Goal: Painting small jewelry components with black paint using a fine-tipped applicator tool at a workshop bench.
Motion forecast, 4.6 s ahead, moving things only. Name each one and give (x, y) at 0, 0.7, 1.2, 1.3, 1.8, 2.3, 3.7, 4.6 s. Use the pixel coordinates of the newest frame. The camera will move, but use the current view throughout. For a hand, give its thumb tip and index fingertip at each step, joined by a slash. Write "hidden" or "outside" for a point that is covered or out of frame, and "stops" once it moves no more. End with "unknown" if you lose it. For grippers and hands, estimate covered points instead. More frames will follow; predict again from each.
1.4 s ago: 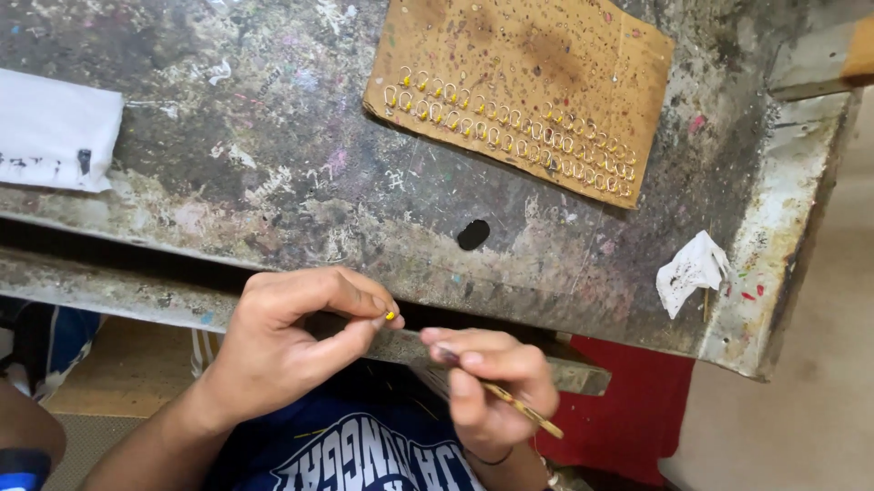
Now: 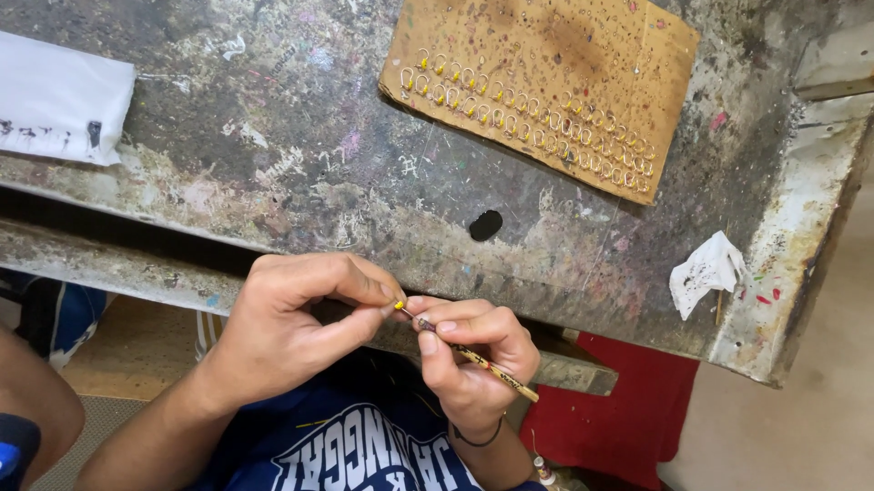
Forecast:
right hand: (424, 330)/(446, 336) (424, 330)/(446, 336) (425, 329)/(446, 337) (425, 329)/(446, 337) (425, 333)/(447, 338) (424, 332)/(445, 337) (424, 333)/(444, 337) (441, 343)/(465, 344)

